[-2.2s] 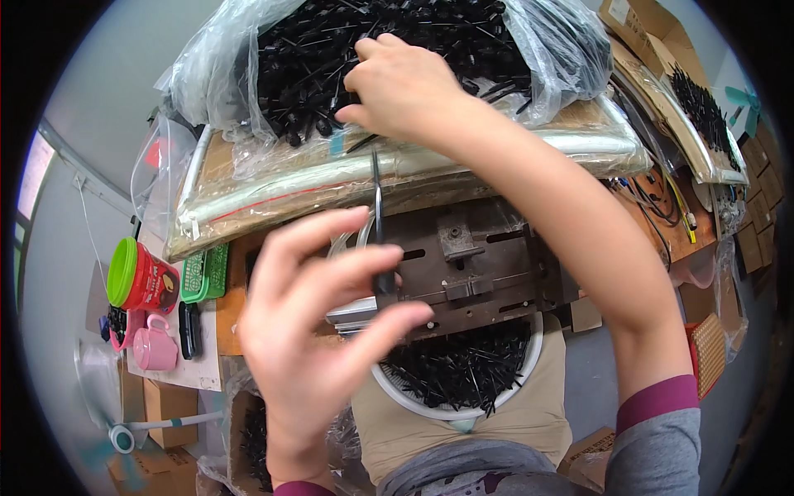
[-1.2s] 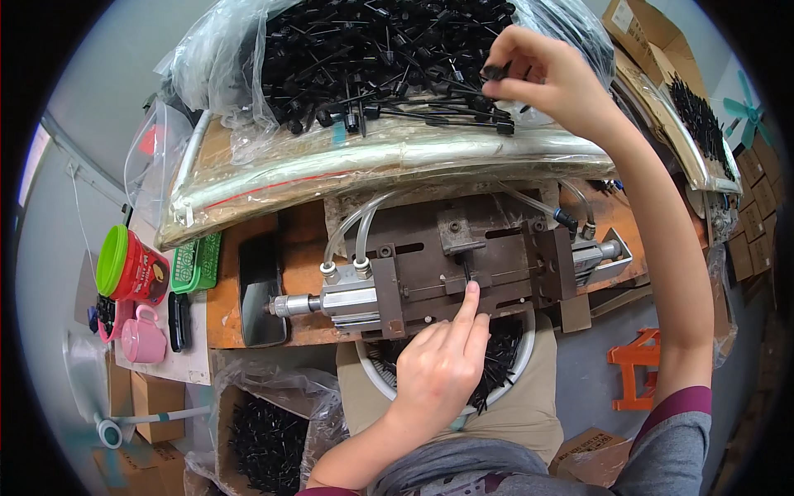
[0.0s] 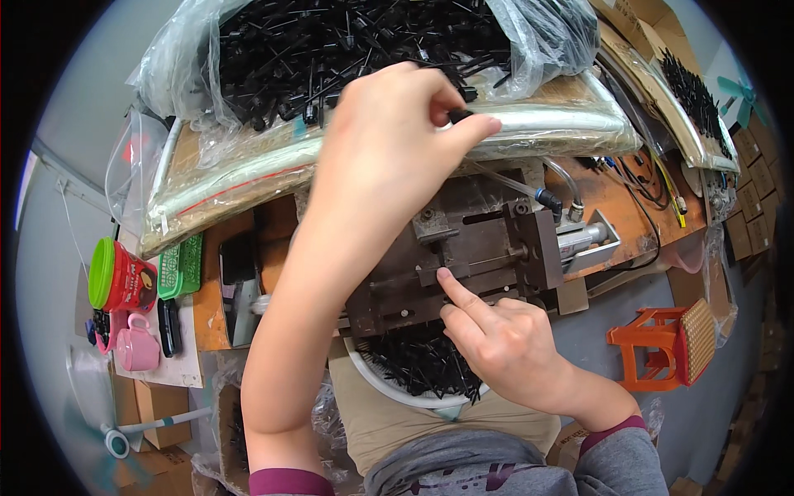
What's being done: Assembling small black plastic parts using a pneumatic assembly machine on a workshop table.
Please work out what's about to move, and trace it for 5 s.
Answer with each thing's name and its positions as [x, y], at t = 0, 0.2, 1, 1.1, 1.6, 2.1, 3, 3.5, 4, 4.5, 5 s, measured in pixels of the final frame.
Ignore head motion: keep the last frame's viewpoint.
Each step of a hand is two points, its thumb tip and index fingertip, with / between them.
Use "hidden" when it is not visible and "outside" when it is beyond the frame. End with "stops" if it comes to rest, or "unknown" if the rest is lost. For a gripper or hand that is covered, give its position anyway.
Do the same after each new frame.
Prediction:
black plastic applicator wand: [459, 117] [416, 181] [443, 254] [444, 253] [449, 273] hidden hidden hidden hidden hidden hidden
bunch of black plastic wands: hidden hidden [413, 85] [438, 56] [507, 68] [485, 288] [556, 297] [557, 294] [556, 304] [539, 312] [544, 296]
black plastic applicator wand: hidden hidden hidden hidden hidden hidden hidden [460, 308] [445, 261] hidden hidden
left hand: [476, 128]/[448, 108] [430, 237]/[424, 196] [452, 335]/[450, 315] [454, 335]/[451, 315] [476, 355]/[463, 313] [439, 341]/[446, 309] [464, 339]/[459, 320] [456, 369]/[463, 346] [454, 340]/[455, 316] [462, 379]/[473, 354] [471, 349]/[468, 321]
right hand: [462, 335]/[465, 324] [460, 276]/[473, 250] [444, 81]/[430, 67] [437, 65]/[444, 53] [506, 53]/[500, 58] [475, 281]/[461, 279] [550, 271]/[540, 280] [549, 270]/[537, 276] [548, 277]/[539, 282] [530, 286]/[513, 295] [540, 279]/[529, 273]

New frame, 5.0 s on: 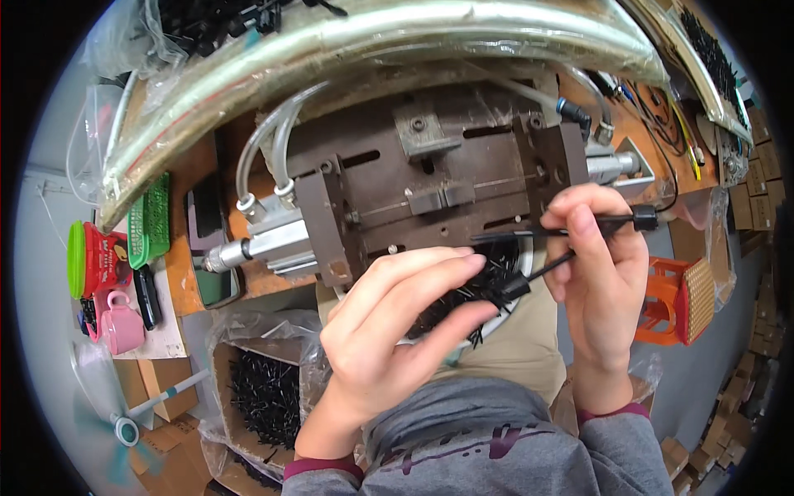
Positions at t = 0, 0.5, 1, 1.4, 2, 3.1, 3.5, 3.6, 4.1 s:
bunch of black plastic wands: [573, 233] [598, 198] [604, 211] [581, 242] [557, 247] [568, 226] [625, 221] [609, 228] [447, 190]
black plastic applicator wand: [536, 274] [430, 266] [441, 191] [441, 187] [449, 237] [445, 212] [442, 185] [441, 186] hidden
left hand: [478, 297]/[476, 262] [449, 345]/[420, 263] [455, 278]/[456, 251] [463, 283]/[461, 248] [448, 283]/[464, 277] [453, 299]/[462, 264] [450, 279]/[453, 251] [449, 279]/[453, 250] [456, 381]/[459, 361]
right hand: [570, 210]/[553, 202] [589, 203]/[568, 175] [616, 215]/[592, 168] [567, 230]/[557, 185] [549, 227]/[542, 185] [537, 222]/[548, 176] [632, 278]/[617, 187] [583, 283]/[606, 236] [474, 280]/[471, 262]

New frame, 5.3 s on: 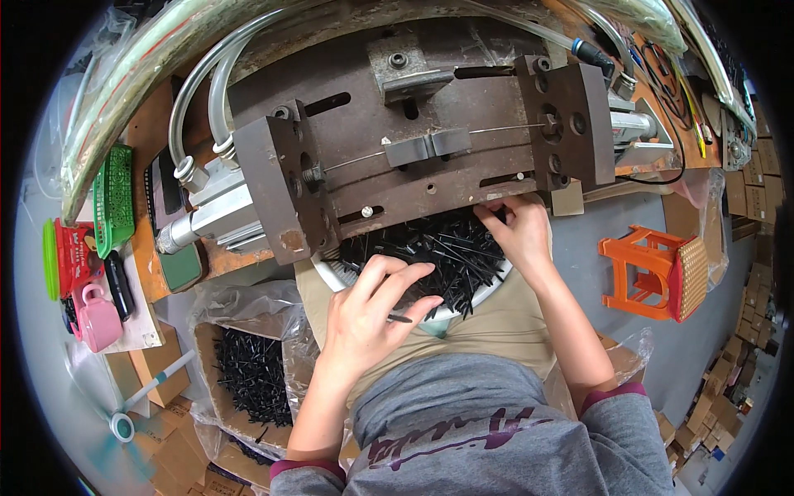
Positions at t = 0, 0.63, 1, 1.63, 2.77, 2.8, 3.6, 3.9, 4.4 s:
black plastic applicator wand: [397, 319] [389, 318] [400, 320] [373, 307] [388, 317] [386, 316] [383, 341] [390, 330] [422, 321]
black plastic applicator wand: hidden hidden [469, 337] [417, 276] [454, 325] [452, 322] hidden hidden hidden
black plastic applicator wand: hidden hidden hidden hidden [473, 327] [474, 327] [428, 132] [435, 179] hidden
left hand: [436, 302]/[427, 268] [435, 302]/[427, 275] [461, 331]/[463, 320] [427, 290]/[427, 290] [454, 319]/[459, 305] [453, 316]/[456, 301] [405, 310]/[438, 306] [435, 328]/[447, 336] [425, 351]/[442, 345]
right hand: [474, 217]/[491, 206] [493, 254]/[500, 237] [480, 365]/[478, 353] [500, 230]/[511, 209] [484, 362]/[479, 346] [484, 362]/[480, 345] [479, 245]/[461, 221] [451, 296]/[444, 255] [429, 261]/[415, 262]

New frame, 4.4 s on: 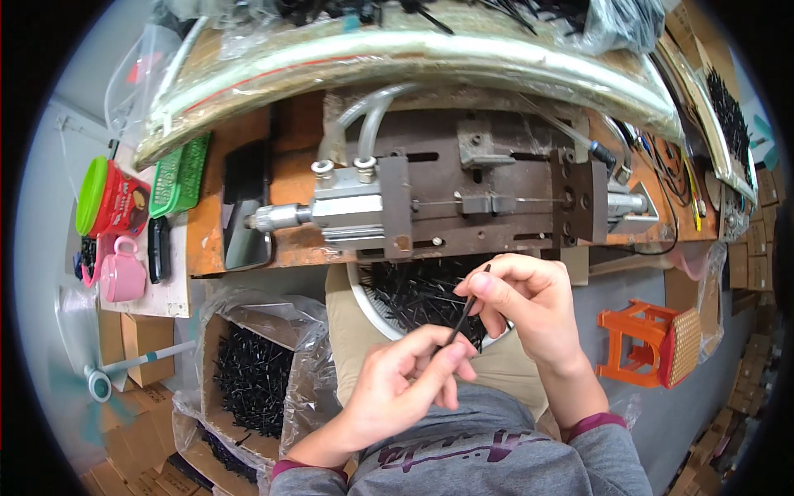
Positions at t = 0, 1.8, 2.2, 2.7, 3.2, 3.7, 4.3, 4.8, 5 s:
black plastic applicator wand: [459, 325] hidden [435, 297] [506, 310] [502, 312] [499, 315] [476, 197] [480, 191] [481, 191]
left hand: [457, 350]/[467, 350] [104, 200]/[108, 179] [414, 347]/[421, 293] [478, 384]/[482, 360] [467, 377]/[475, 356] [472, 373]/[479, 349] [484, 284]/[482, 262] [483, 274]/[485, 251] [482, 273]/[485, 252]
right hand: [474, 279]/[461, 281] [551, 277]/[543, 260] [511, 240]/[497, 239] [534, 238]/[510, 260] [520, 263]/[498, 270] [516, 269]/[494, 272] [533, 35]/[543, 19] [512, 14]/outside [525, 30]/[514, 16]

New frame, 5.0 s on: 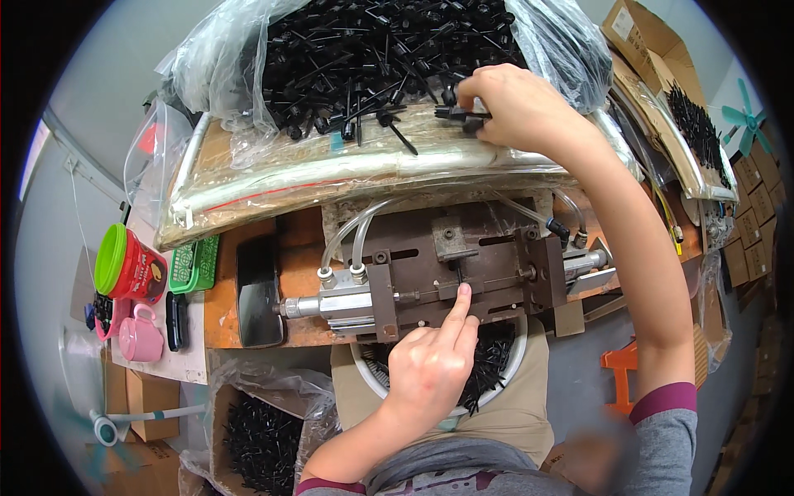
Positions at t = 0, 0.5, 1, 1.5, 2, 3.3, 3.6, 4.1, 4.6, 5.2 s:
bunch of black plastic wands: [462, 117] [477, 283] [544, 304] [529, 350] [550, 341] hidden hidden hidden hidden hidden
black plastic applicator wand: hidden hidden hidden hidden hidden [367, 206] [433, 294] [462, 325] [464, 276] [459, 282]
black plastic applicator wand: hidden hidden hidden hidden hidden hidden hidden hidden [491, 66] [572, 175]
left hand: [467, 342]/[467, 325] [468, 343]/[439, 280] [465, 351]/[471, 330] [501, 374]/[498, 338] [467, 351]/[468, 328] [368, 229]/[336, 224] [453, 360]/[429, 319] [472, 381]/[465, 348] [469, 344]/[469, 328] [475, 333]/[468, 304]
right hand: [488, 120]/[478, 108] [488, 257]/[470, 225] [538, 292]/[525, 268] [519, 342]/[519, 320] [511, 376]/[542, 307] [378, 89]/[415, 59] [378, 75]/[408, 42] [440, 96]/[427, 68] [479, 81]/[467, 63] [581, 220]/[577, 170]

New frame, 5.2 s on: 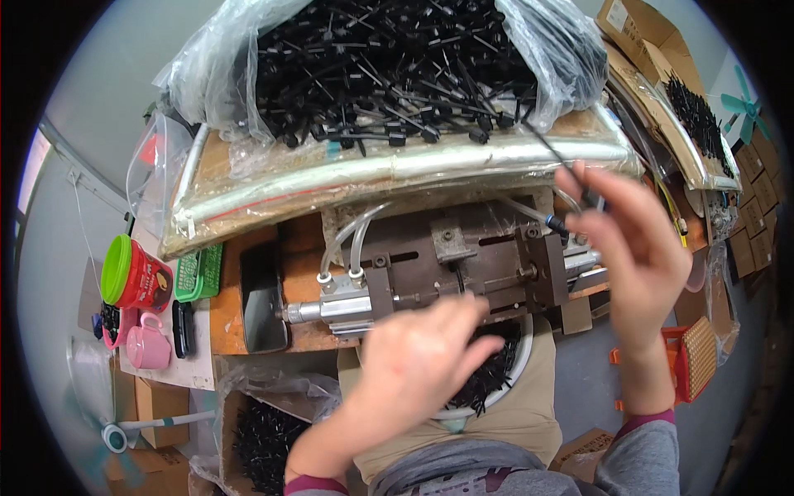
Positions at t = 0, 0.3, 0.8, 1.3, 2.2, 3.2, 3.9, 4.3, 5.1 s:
black plastic applicator wand: [571, 171] [476, 283] [462, 281] hidden hidden hidden hidden hidden hidden
black plastic applicator wand: hidden hidden [441, 143] [463, 281] hidden hidden hidden hidden hidden
black plastic applicator wand: hidden hidden hidden hidden [447, 135] [463, 277] hidden hidden hidden
bunch of black plastic wands: hidden hidden hidden hidden hidden [471, 110] [529, 81] [519, 261] [550, 311]
left hand: [478, 334]/[470, 305] [427, 127]/[405, 101] [436, 160]/[437, 128] [464, 356]/[466, 336] [462, 151]/[441, 121] [475, 351]/[473, 333] [492, 264]/[489, 218] [495, 336]/[504, 301] [469, 350]/[470, 330]
right hand: [582, 217]/[576, 166] [490, 351]/[494, 336] [482, 333]/[486, 316] [482, 140]/[475, 122] [483, 346]/[484, 337] [483, 112]/[453, 87] [531, 66]/[509, 73] [512, 240]/[504, 265] [540, 292]/[537, 301]

